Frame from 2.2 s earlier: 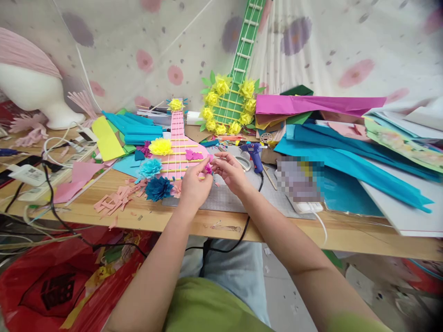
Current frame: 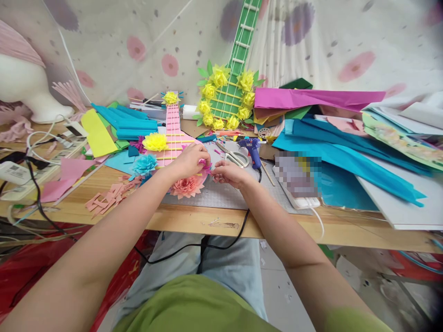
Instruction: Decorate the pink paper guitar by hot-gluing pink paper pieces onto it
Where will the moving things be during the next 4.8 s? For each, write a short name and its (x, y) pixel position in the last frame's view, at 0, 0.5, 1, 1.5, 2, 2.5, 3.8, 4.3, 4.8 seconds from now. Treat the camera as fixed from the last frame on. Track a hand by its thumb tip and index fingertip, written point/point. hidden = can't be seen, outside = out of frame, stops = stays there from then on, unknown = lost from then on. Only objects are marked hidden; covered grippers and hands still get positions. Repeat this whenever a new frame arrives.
left hand: (202, 164)/(208, 167) (202, 166)/(207, 167) (202, 165)/(207, 167) (203, 167)/(206, 166) (204, 168)/(207, 165) (204, 164)/(208, 157) (169, 132)/(173, 131) (171, 133)/(168, 138) (178, 124)/(177, 131)
right hand: (210, 175)/(215, 168) (208, 176)/(214, 171) (206, 174)/(213, 171) (206, 172)/(214, 168) (206, 168)/(216, 162) (212, 163)/(214, 161) (234, 152)/(235, 151) (232, 154)/(232, 156) (229, 154)/(232, 159)

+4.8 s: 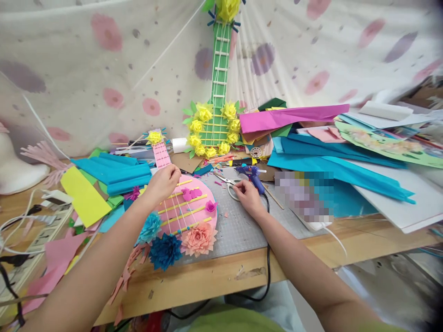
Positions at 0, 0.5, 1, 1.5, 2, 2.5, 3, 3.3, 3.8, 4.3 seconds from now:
blue hot glue gun: (252, 174) (252, 174) (252, 174) (252, 174) (252, 174) (252, 174) (251, 173) (252, 172) (246, 185) (241, 190)
magenta paper petal: hidden hidden hidden hidden hidden hidden (200, 180) (203, 189) (203, 195) (203, 195)
left hand: (178, 172)/(177, 180) (190, 178)/(188, 183) (189, 178)/(190, 181) (193, 188)/(191, 186) (196, 191)/(190, 192) (194, 187)/(189, 188) (202, 179)/(194, 180) (205, 187)/(197, 186) (203, 195)/(198, 194) (203, 194)/(201, 190)
right hand: (233, 186)/(236, 190) (234, 185)/(235, 185) (236, 184)/(234, 187) (233, 188)/(236, 191) (244, 184)/(248, 193) (253, 187)/(264, 190) (246, 179)/(251, 179) (247, 179)/(252, 180) (240, 194)/(240, 195) (232, 199)/(234, 200)

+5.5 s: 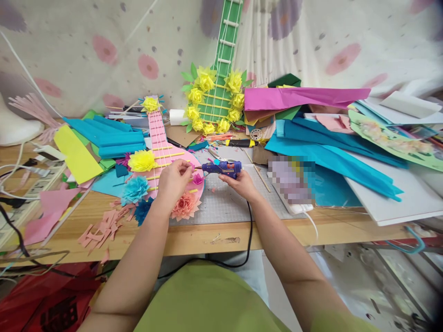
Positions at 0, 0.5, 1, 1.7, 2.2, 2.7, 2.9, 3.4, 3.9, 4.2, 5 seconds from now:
blue hot glue gun: (227, 168) (228, 167) (250, 153) (247, 155) stops
magenta paper petal: (193, 169) (195, 169) (194, 162) (199, 165) (202, 166) (201, 165) (202, 164) (214, 167) (204, 174) (204, 175) (202, 178)
left hand: (191, 168)/(192, 168) (194, 170)/(194, 171) (194, 162)/(194, 164) (200, 170)/(210, 151) (199, 164)/(209, 151) (200, 166)/(209, 153) (201, 164)/(208, 151) (210, 183)/(209, 185) (201, 192)/(204, 188) stops
right hand: (218, 176)/(220, 173) (219, 175)/(221, 174) (242, 155)/(246, 159) (212, 165)/(217, 152) (205, 169)/(206, 154) (206, 168)/(207, 158) (207, 167)/(207, 162) (214, 168)/(217, 163) (206, 175)/(207, 170) (206, 176)/(207, 171) (203, 179)/(205, 174)

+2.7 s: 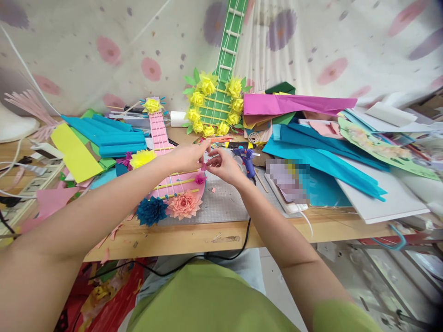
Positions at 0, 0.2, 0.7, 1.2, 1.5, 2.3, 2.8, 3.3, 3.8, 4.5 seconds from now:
magenta paper petal: (203, 165) (203, 164) (214, 167) (205, 174) (205, 175) (203, 178) hidden hidden hidden hidden
left hand: (202, 166)/(210, 154) (202, 165)/(209, 152) (211, 183)/(210, 185) (202, 191)/(204, 188) (202, 192)/(204, 189) (200, 190)/(202, 189) (206, 166)/(205, 168) (210, 167)/(204, 169) (186, 152)/(183, 156) (189, 164)/(182, 163)
right hand: (207, 169)/(208, 159) (208, 167)/(209, 162) (215, 169)/(217, 164) (206, 176)/(208, 170) (206, 177)/(208, 171) (204, 179)/(206, 175) (211, 184)/(207, 174) (214, 185)/(210, 173) (226, 180)/(222, 171) (244, 163)/(253, 157)

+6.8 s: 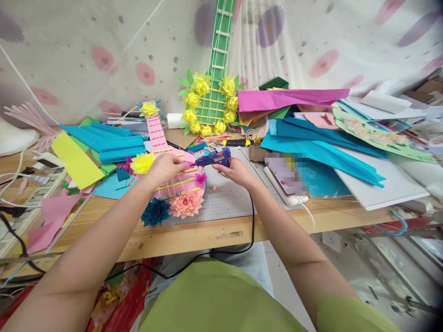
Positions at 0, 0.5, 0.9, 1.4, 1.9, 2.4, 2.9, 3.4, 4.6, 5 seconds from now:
blue hot glue gun: (217, 159) (217, 157) (242, 147) (243, 151) (245, 155) stops
magenta paper petal: (189, 166) (189, 166) (186, 165) (182, 167) (182, 168) (185, 172) (191, 178) (195, 179) (199, 178) (199, 177)
left hand: (185, 166)/(183, 174) (189, 168)/(184, 176) (187, 167)/(185, 170) (185, 169)/(181, 170) (182, 170)/(180, 170) (185, 174)/(183, 173) (190, 181)/(187, 177) (191, 181)/(188, 175) (194, 181)/(193, 174) (196, 175)/(194, 175)
right hand: (211, 165)/(220, 172) (211, 163)/(219, 170) (235, 152)/(239, 154) (241, 152)/(259, 142) (194, 184)/(192, 162) (200, 180)/(189, 166) (203, 179)/(194, 165) (203, 180)/(192, 168) stops

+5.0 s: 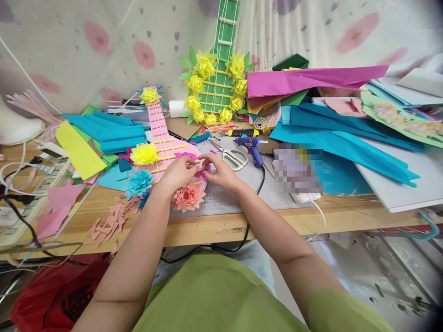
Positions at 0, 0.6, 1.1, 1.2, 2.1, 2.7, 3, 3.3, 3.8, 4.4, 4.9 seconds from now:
pink paper guitar: (166, 155) (166, 155) (166, 155) (166, 155) (167, 155) (167, 152) (164, 133) stops
left hand: (198, 167)/(196, 167) (196, 163)/(195, 165) (193, 167)/(194, 165) (194, 168)/(195, 165) (168, 152)/(166, 151) (168, 150)/(167, 150) (157, 141)/(156, 140) (165, 141)/(165, 143) (177, 141)/(175, 140) (182, 143)/(181, 140) (184, 141)/(183, 143)
right hand: (205, 172)/(197, 161) (205, 172)/(197, 161) (205, 172)/(197, 161) (206, 172)/(196, 161) (209, 158)/(209, 159) (203, 158)/(200, 159) (202, 140)/(198, 141) (202, 139)/(199, 140) (219, 149)/(220, 149) (240, 158)/(246, 162) (245, 158)/(249, 162)

